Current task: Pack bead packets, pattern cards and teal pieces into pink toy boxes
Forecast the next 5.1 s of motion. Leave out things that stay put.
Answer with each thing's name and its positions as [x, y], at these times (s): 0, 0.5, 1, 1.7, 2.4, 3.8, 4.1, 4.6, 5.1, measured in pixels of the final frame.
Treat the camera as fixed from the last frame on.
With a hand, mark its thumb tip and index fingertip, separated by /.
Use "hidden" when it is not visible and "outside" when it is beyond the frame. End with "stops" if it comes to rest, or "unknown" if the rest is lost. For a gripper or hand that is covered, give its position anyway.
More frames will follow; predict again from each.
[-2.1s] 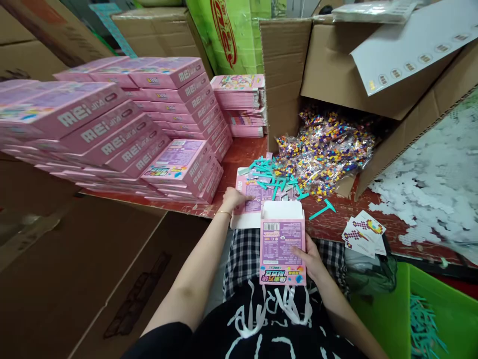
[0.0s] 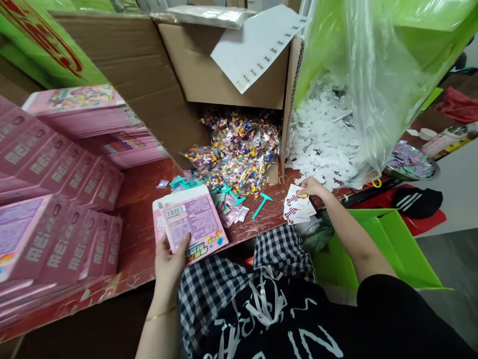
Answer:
pink toy box: [191, 226] [176, 231] [179, 238] [170, 246] [170, 246] [170, 246] [170, 246] [165, 246] [230, 294]
white pattern card: [298, 196] [322, 159] [318, 157] [230, 178] [229, 233] [234, 255] [211, 263] [175, 248] [207, 247]
teal T-shaped piece: [261, 205] [261, 205] [261, 205] [261, 205] [258, 205] [237, 247] [219, 250] [189, 231] [223, 233]
left hand: [189, 233]/[181, 226] [168, 239]/[162, 234] [186, 243]/[157, 236] [201, 216]/[197, 210] [237, 241]/[236, 237] [242, 262]/[239, 244] [220, 272]/[214, 249] [146, 245]/[149, 245] [220, 287]/[212, 274]
right hand: [297, 195]/[303, 191] [321, 154]/[326, 155] [322, 158]/[327, 155] [223, 179]/[228, 176] [250, 210]/[257, 202] [236, 241]/[237, 219] [226, 248]/[225, 240] [194, 225]/[196, 219] [226, 218]/[223, 205]

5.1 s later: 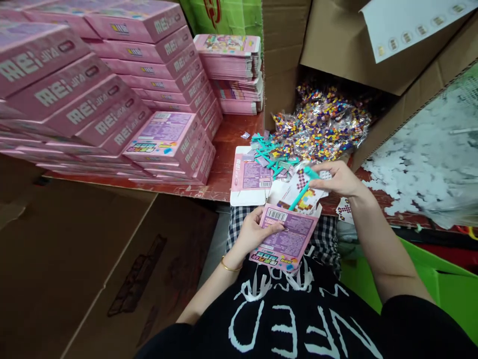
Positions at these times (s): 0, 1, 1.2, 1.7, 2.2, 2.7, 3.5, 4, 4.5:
pink toy box: [285, 237] [277, 243] [277, 242] [277, 242] [153, 126] stops
pink toy box: [252, 176] [252, 176] [252, 176] [252, 176] [252, 176] [251, 176] [255, 175] [241, 166] [218, 138]
stack of flat pink boxes: [252, 179] [252, 179] [252, 179] [252, 179] [252, 179] [252, 179] [257, 180] [240, 172] [218, 142]
left hand: [283, 228]/[276, 216] [272, 212]/[260, 205] [267, 208]/[257, 200] [255, 204]/[255, 197] [228, 203]/[227, 198] [251, 192]/[232, 181] [252, 173]/[250, 174] [229, 165]/[229, 165] [209, 142]/[207, 142]
right hand: [310, 178]/[308, 167] [289, 214]/[295, 198] [286, 212]/[293, 196] [290, 217]/[289, 211] unknown

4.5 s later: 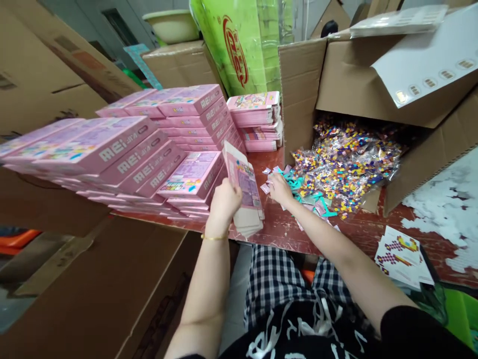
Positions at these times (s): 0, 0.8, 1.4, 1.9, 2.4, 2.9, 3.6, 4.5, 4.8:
pink toy box: [244, 184] [267, 215] [260, 220] [271, 220] [251, 211] [302, 290] [317, 301] [317, 276] [302, 275]
stack of flat pink boxes: [244, 191] [267, 221] [260, 227] [271, 226] [272, 236] stops
pile of teal pieces and sachets: [299, 193] [305, 202] [312, 206] stops
left hand: [236, 188]/[234, 186] [255, 218]/[255, 216] [247, 221]/[247, 219] [263, 230]/[251, 220] [261, 230]/[233, 214] [293, 263]/[286, 248] [302, 251]/[300, 254] [308, 303]/[301, 270] [300, 286]/[287, 254]
right hand: [270, 186]/[266, 178] [283, 193]/[278, 190] [275, 203]/[270, 196] [281, 194]/[277, 189] [241, 194]/[250, 194] [318, 253]/[318, 241] [325, 251]/[322, 246] [330, 250]/[326, 250] [321, 218]/[325, 217]

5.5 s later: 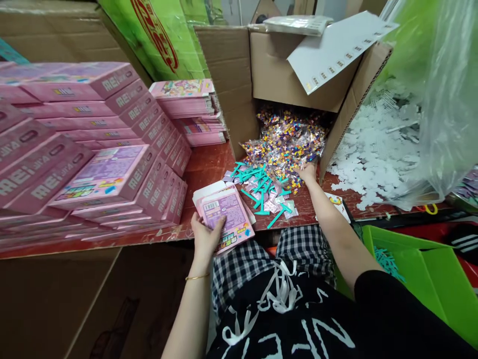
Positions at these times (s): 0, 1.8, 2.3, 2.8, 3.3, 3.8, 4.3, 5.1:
pink toy box: [226, 217] [225, 218] [225, 218] [225, 218] [225, 218] [220, 221] [248, 252] [258, 271]
white pattern card: [336, 203] [361, 165] [276, 230] [270, 241] [263, 242] [239, 216] [249, 194] hidden
teal T-shaped piece: hidden hidden hidden [284, 204] [265, 231] [241, 213] [255, 188] hidden
clear packet of colored beads: [300, 177] [275, 228] [281, 249] [272, 263] hidden hidden hidden hidden
left hand: [225, 216]/[202, 210] [278, 225]/[275, 221] [281, 231]/[278, 224] [269, 237]/[269, 230] [271, 243]/[264, 229] [219, 217]/[206, 214] [249, 255]/[238, 235] [256, 256]/[248, 246]
right hand: [295, 167]/[303, 164] [355, 156]/[365, 156] [292, 215]/[289, 218] [285, 200]/[284, 196] [267, 229]/[268, 211] [242, 208]/[250, 198] [253, 183]/[261, 170] [258, 230]/[262, 236]

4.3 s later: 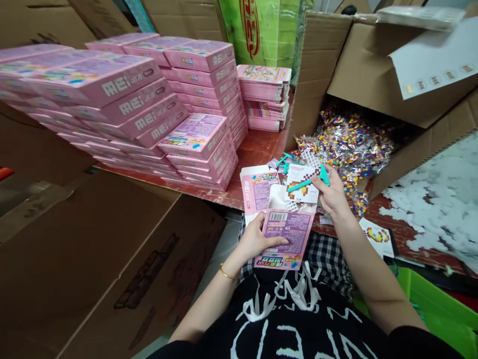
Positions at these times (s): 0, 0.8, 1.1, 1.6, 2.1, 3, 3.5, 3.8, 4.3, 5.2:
pink toy box: [285, 237] [292, 259] [289, 255] [290, 258] [290, 250] [184, 122] stops
pink toy box: [258, 189] [258, 189] [258, 189] [258, 189] [258, 189] [260, 197] [281, 216] [298, 246] [308, 258] [300, 237]
left hand: [286, 241]/[277, 218] [291, 244]/[282, 232] [283, 233]/[273, 217] [279, 217]/[272, 212] [265, 215]/[266, 211] [266, 215]/[250, 198] [271, 216]/[271, 219] [291, 221]/[285, 208] [297, 214]/[289, 206] [285, 205]/[279, 205]
right hand: [312, 175]/[320, 165] [301, 221]/[302, 228] [304, 229]/[307, 220] [298, 220]/[298, 215] [309, 218]/[307, 212] [251, 177]/[256, 173] [272, 192]/[279, 182] [312, 211]/[311, 204] [315, 214]/[313, 213] [318, 256]/[313, 224]

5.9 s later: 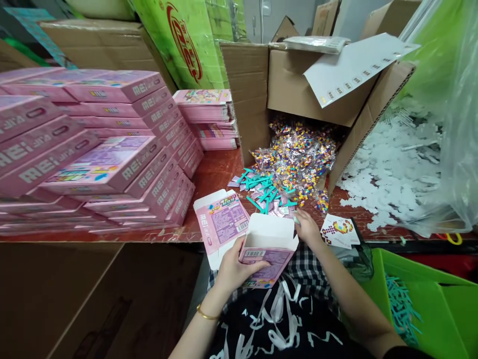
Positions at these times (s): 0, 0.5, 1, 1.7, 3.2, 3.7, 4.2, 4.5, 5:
pink toy box: [266, 258] [268, 254] [223, 229] stops
white pattern card: [338, 228] [338, 228] [338, 228] [339, 223] [372, 179] [261, 234] [257, 238] [258, 236] [261, 240]
teal T-shaped piece: hidden hidden hidden hidden hidden hidden [270, 183] [267, 236] [275, 233]
clear packet of colored beads: hidden hidden hidden [279, 246] [282, 242] [267, 258] [265, 262] [267, 262] [270, 267]
left hand: [265, 263]/[254, 236] [271, 250]/[259, 233] [225, 217]/[197, 206] [288, 248]/[284, 238] [283, 229]/[282, 227] [272, 241]/[266, 233] [263, 243]/[260, 234] [265, 244]/[261, 231] [273, 256]/[265, 235]
right hand: [293, 221]/[291, 214] [292, 218]/[287, 215] [284, 188]/[280, 178] [334, 219]/[340, 214] [370, 176]/[378, 172] [275, 192]/[278, 188] [273, 176]/[275, 177] [272, 215]/[270, 209] [265, 239]/[267, 223]

